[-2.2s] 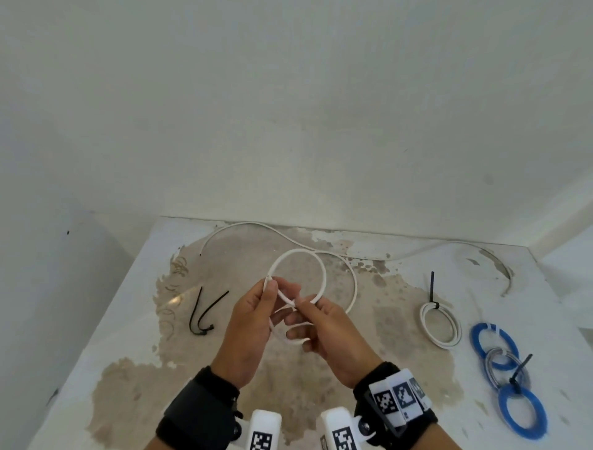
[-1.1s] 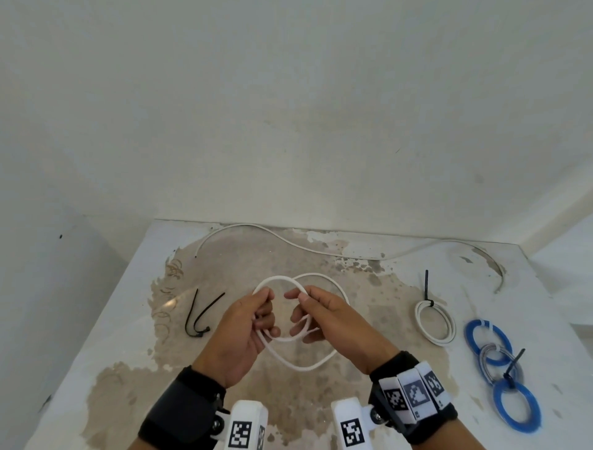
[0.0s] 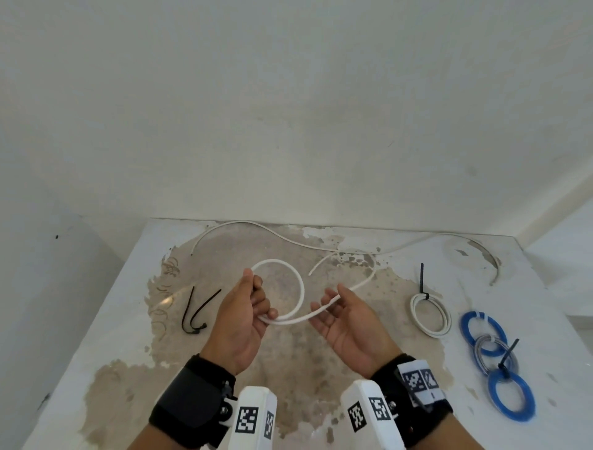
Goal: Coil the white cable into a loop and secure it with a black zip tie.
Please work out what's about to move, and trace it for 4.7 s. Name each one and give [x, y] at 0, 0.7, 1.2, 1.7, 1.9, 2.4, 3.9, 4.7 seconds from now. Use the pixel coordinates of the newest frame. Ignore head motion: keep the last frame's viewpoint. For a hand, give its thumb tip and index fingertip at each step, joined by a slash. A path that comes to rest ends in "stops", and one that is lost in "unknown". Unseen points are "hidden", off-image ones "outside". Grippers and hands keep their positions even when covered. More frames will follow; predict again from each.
white cable: [295, 295] [291, 296] [298, 297] [303, 313] [299, 316] [320, 311] [316, 316] [318, 315]
left hand: [248, 270]/[260, 287] [245, 269]/[256, 283] [263, 272]/[272, 286] [289, 283]/[296, 305] [296, 260]/[308, 302] [317, 269]/[319, 295] [305, 275]/[317, 293] [303, 280]/[313, 294]
right hand: [333, 285]/[322, 292] [342, 291]/[341, 294] [324, 308]/[320, 319] [327, 297]/[316, 272] [328, 304]/[308, 279] [327, 287]/[321, 272] [339, 271]/[315, 275] [338, 270]/[321, 278]

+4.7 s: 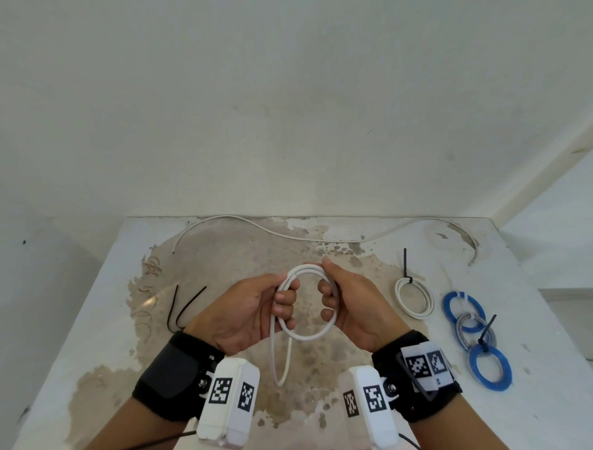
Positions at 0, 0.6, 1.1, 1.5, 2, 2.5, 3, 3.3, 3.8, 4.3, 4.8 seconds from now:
white cable: [304, 306] [299, 304] [289, 289] [295, 292] [285, 286] [287, 292] [260, 271] [282, 281] [291, 300] [293, 305] [287, 282]
left hand: [287, 272]/[298, 286] [274, 260]/[286, 281] [265, 256]/[289, 267] [265, 265]/[287, 266] [268, 264]/[293, 268] [277, 271]/[296, 284] [232, 253]/[238, 256] [248, 260]/[258, 269] [263, 274]/[274, 286] [272, 277]/[284, 286] [249, 263]/[262, 265]
right hand: [323, 260]/[306, 269] [320, 263]/[301, 264] [289, 268]/[287, 271] [310, 259]/[299, 246] [276, 272]/[283, 272] [289, 266]/[288, 280] [285, 294]/[278, 353] [316, 264]/[297, 280] [304, 282]/[301, 282] [312, 276]/[297, 277] [328, 270]/[311, 278]

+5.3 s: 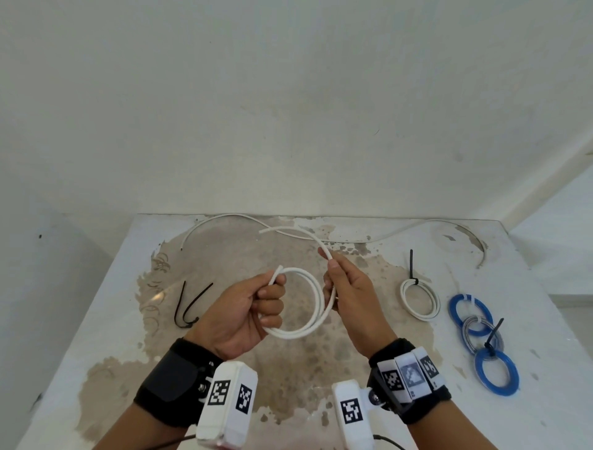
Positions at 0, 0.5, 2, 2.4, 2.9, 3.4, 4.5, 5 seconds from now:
white cable: [296, 299] [286, 307] [313, 303] [297, 298] [296, 293] [296, 291] [291, 319] [288, 322]
left hand: [272, 271]/[281, 280] [270, 243]/[284, 286] [289, 275]/[316, 287] [278, 270]/[295, 279] [277, 258]/[290, 278] [281, 255]/[291, 274] [285, 277]/[293, 294] [286, 270]/[289, 294]
right hand: [331, 262]/[314, 250] [313, 282]/[293, 265] [326, 265]/[319, 270] [289, 347]/[310, 257] [283, 337]/[305, 257] [281, 328]/[301, 258] [304, 288]/[293, 275] [306, 283]/[292, 272]

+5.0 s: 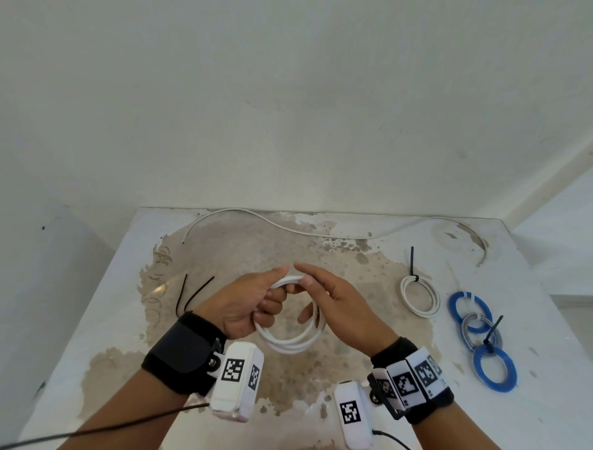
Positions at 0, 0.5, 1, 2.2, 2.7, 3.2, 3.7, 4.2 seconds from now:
white cable: [289, 315] [311, 299] [310, 317] [375, 323] [306, 316] [154, 315] [131, 303] [206, 293]
black zip tie: [194, 295] [194, 295] [194, 295] [194, 295] [194, 295] [194, 295] [203, 297] [251, 258]
left hand: [288, 263]/[290, 287] [300, 251]/[307, 278] [311, 269]/[314, 294] [361, 294]/[383, 301] [286, 280]/[303, 291] [143, 287]/[151, 294] [123, 277]/[126, 285] [192, 265]/[196, 273]
right hand: [307, 276]/[294, 265] [339, 257]/[314, 268] [327, 271]/[314, 283] [382, 278]/[368, 285] [313, 275]/[301, 283] [204, 278]/[198, 289] [213, 281]/[217, 295] [268, 248]/[255, 252]

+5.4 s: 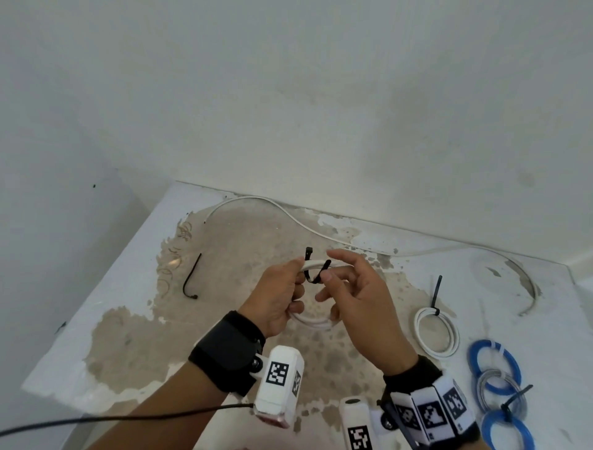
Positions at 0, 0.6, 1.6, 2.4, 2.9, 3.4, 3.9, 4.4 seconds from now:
white cable: [315, 294] [314, 297] [311, 314] [309, 323] [308, 335] [310, 343] [314, 333] [312, 329]
black zip tie: [315, 276] [313, 274] [312, 288] [316, 293] [311, 304] [322, 303] [315, 280] [323, 275]
left hand: [302, 258]/[310, 267] [305, 257]/[316, 271] [306, 272]/[323, 274] [308, 280]/[322, 289] [307, 285]/[319, 298] [313, 295]/[329, 303] [307, 283]/[321, 299] [307, 281]/[318, 290]
right hand: [324, 273]/[326, 252] [319, 269]/[318, 252] [317, 282]/[317, 265] [321, 281]/[319, 274] [315, 279]/[314, 287] [325, 271]/[328, 282] [316, 272]/[312, 281] [324, 265]/[324, 272]

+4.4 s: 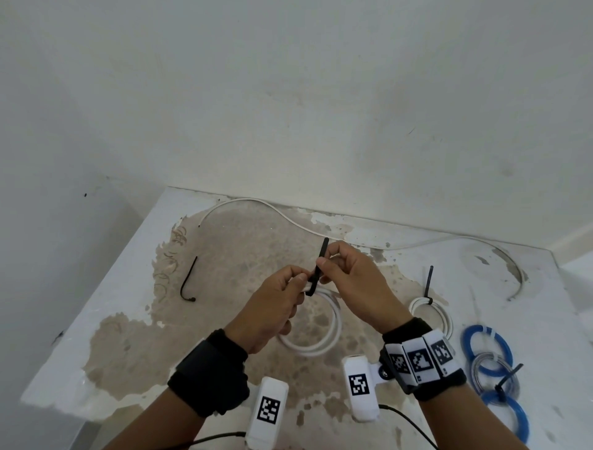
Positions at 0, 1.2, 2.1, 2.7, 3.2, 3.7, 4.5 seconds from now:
white cable: [309, 320] [305, 327] [272, 316] [246, 310] [239, 309] [237, 312] [238, 315]
black zip tie: [318, 267] [318, 269] [277, 260] [258, 257] stops
left hand: [303, 275]/[313, 283] [303, 279]/[308, 292] [259, 273]/[272, 288] [240, 268]/[254, 277] [237, 267]/[244, 281] [240, 267]/[241, 280] [241, 267]/[256, 279]
right hand: [318, 258]/[319, 264] [313, 261]/[314, 267] [289, 283]/[270, 290] [272, 279]/[252, 278] [261, 264]/[249, 278] [252, 258]/[248, 264] [255, 257]/[254, 266]

